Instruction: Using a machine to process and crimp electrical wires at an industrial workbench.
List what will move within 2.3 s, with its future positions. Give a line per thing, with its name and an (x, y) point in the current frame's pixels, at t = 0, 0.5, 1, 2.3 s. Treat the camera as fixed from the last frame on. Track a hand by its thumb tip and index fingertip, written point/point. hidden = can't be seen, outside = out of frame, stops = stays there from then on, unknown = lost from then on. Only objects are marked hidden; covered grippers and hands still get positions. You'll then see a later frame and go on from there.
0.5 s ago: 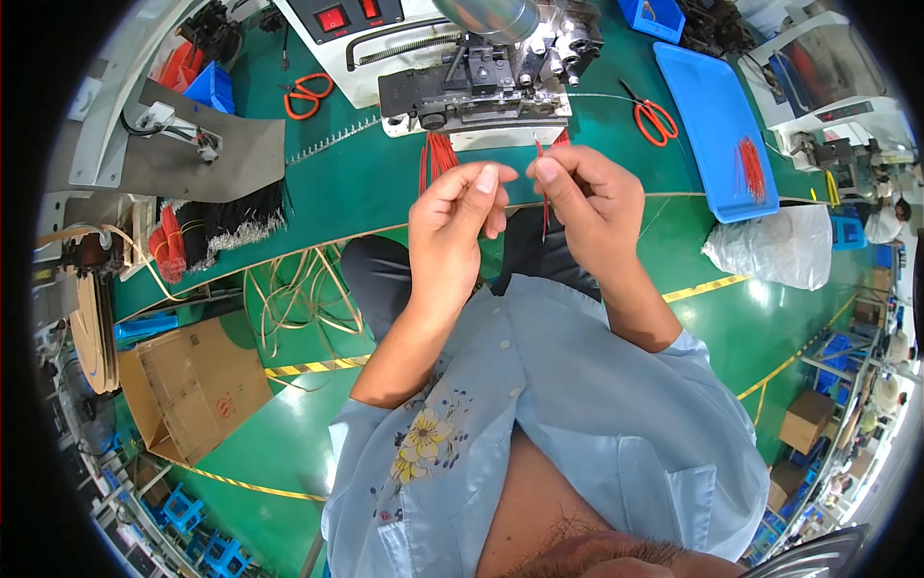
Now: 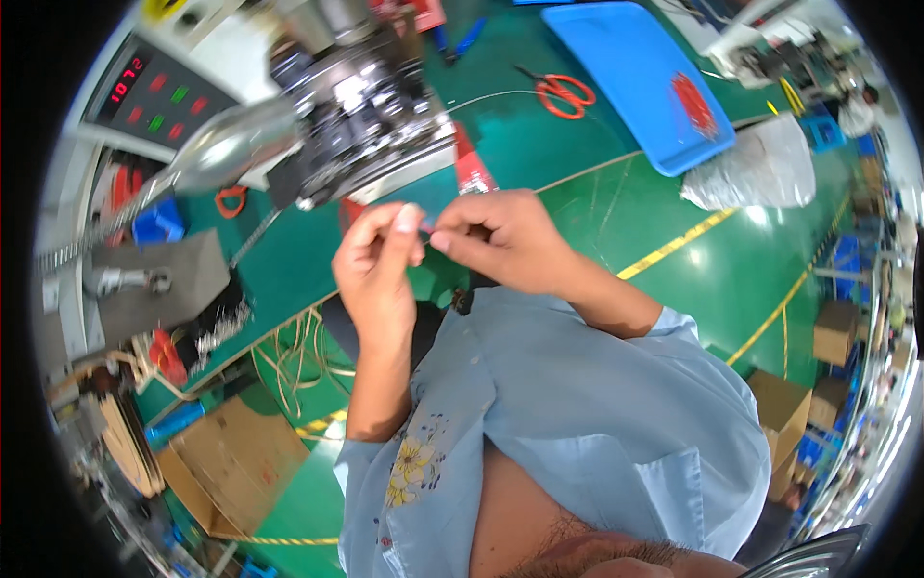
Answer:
short red wire: (429, 230) (677, 104) hidden hidden
left hand: (410, 213)/(415, 210) (340, 261)/(325, 261) (354, 253)/(345, 255) (347, 287)/(343, 279)
right hand: (443, 240)/(449, 240) (672, 116)/(682, 112) (686, 115)/(690, 111) (485, 150)/(494, 155)

